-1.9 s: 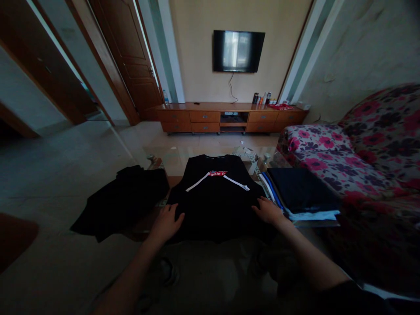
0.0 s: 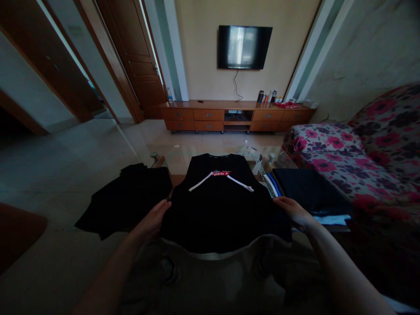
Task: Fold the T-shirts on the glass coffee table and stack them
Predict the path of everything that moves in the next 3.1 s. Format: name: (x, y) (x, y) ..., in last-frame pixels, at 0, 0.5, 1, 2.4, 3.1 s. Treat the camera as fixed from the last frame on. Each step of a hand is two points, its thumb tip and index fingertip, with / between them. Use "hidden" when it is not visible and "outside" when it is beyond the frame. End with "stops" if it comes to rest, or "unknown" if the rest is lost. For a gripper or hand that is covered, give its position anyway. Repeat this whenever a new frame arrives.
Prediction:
left hand: (171, 202)/(172, 203) (174, 200)/(173, 203) (179, 208)/(174, 190) (172, 212)/(176, 211) (159, 215)/(169, 202)
right hand: (274, 199)/(273, 202) (273, 209)/(268, 198) (273, 206)/(268, 199) (270, 215)/(264, 206) (280, 199)/(274, 190)

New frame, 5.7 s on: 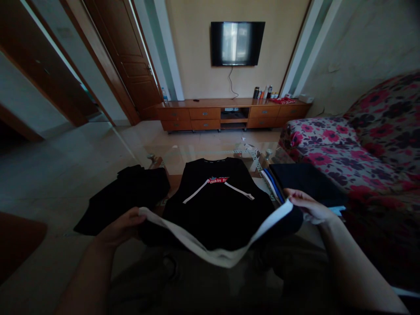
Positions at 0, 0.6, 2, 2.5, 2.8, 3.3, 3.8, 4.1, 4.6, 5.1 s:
black T-shirt with red logo and white hem: (218, 210) (218, 203) (219, 201) (219, 200) (218, 199) (217, 192) stops

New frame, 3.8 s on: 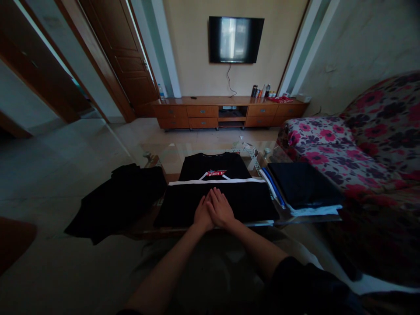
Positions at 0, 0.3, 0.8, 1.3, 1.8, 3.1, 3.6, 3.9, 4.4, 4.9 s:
black T-shirt with red logo and white hem: (216, 192) (216, 192) (216, 192) (216, 192) (216, 192) (215, 198) stops
left hand: (219, 214)/(219, 196) (209, 207)/(206, 192) (180, 207)/(172, 195) (187, 196)/(184, 185) (183, 195)/(177, 184) (186, 175)/(182, 170) (187, 175)/(190, 167) (188, 172)/(189, 166) (187, 166)/(185, 155) (188, 166)/(186, 162)
right hand: (208, 203)/(210, 191) (218, 207)/(220, 194) (251, 202)/(256, 189) (246, 189)/(251, 179) (251, 187)/(253, 179) (239, 165)/(241, 162) (236, 164)/(239, 154) (236, 163)/(233, 155) (238, 156)/(237, 149) (241, 157)/(239, 158)

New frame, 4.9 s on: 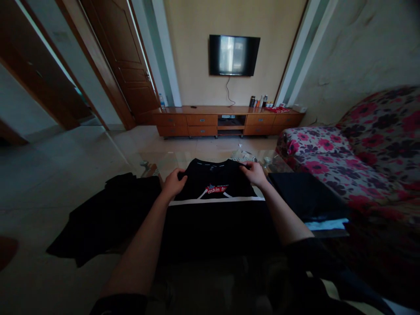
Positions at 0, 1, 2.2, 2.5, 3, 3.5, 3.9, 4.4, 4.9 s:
left hand: (187, 177)/(185, 173) (174, 231)/(187, 214) (193, 247)/(206, 224) (203, 251)/(207, 229) (212, 221)/(209, 205) (214, 201)/(211, 189) (215, 202)/(213, 191) (204, 200)/(194, 189) (194, 199)/(184, 189)
right hand: (241, 168)/(240, 169) (259, 217)/(254, 215) (257, 233)/(249, 225) (255, 234)/(252, 232) (238, 212)/(239, 198) (219, 198)/(220, 186) (217, 197)/(218, 189) (225, 197)/(229, 186) (241, 193)/(248, 185)

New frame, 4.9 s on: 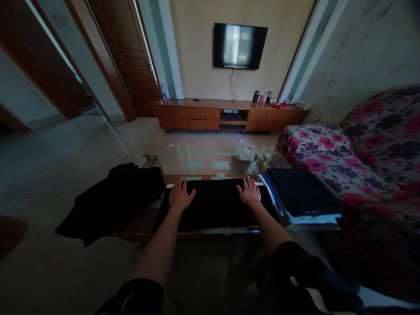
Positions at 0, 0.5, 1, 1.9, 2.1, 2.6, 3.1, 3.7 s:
left hand: (193, 190)/(184, 180) (192, 188)/(191, 179) (185, 189)/(179, 181) (215, 202)/(213, 190) (216, 204)/(214, 192) (203, 205)/(196, 192) (183, 201)/(168, 195) (174, 200)/(170, 200)
right hand: (239, 186)/(246, 179) (235, 187)/(243, 179) (241, 188)/(248, 180) (219, 202)/(221, 190) (219, 204)/(221, 192) (243, 199)/(245, 188) (246, 197)/(252, 187) (244, 197)/(250, 187)

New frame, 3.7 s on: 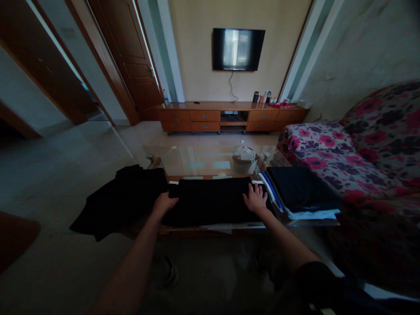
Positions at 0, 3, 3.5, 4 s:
black T-shirt with red logo and white hem: (215, 202) (221, 201) (224, 200) (225, 203)
left hand: (178, 198)/(174, 198) (218, 212)/(215, 199) (233, 231)/(227, 235) (220, 202)/(215, 191)
right hand: (244, 195)/(249, 184) (239, 200)/(239, 198) (241, 198)/(239, 194) (246, 195)/(249, 186)

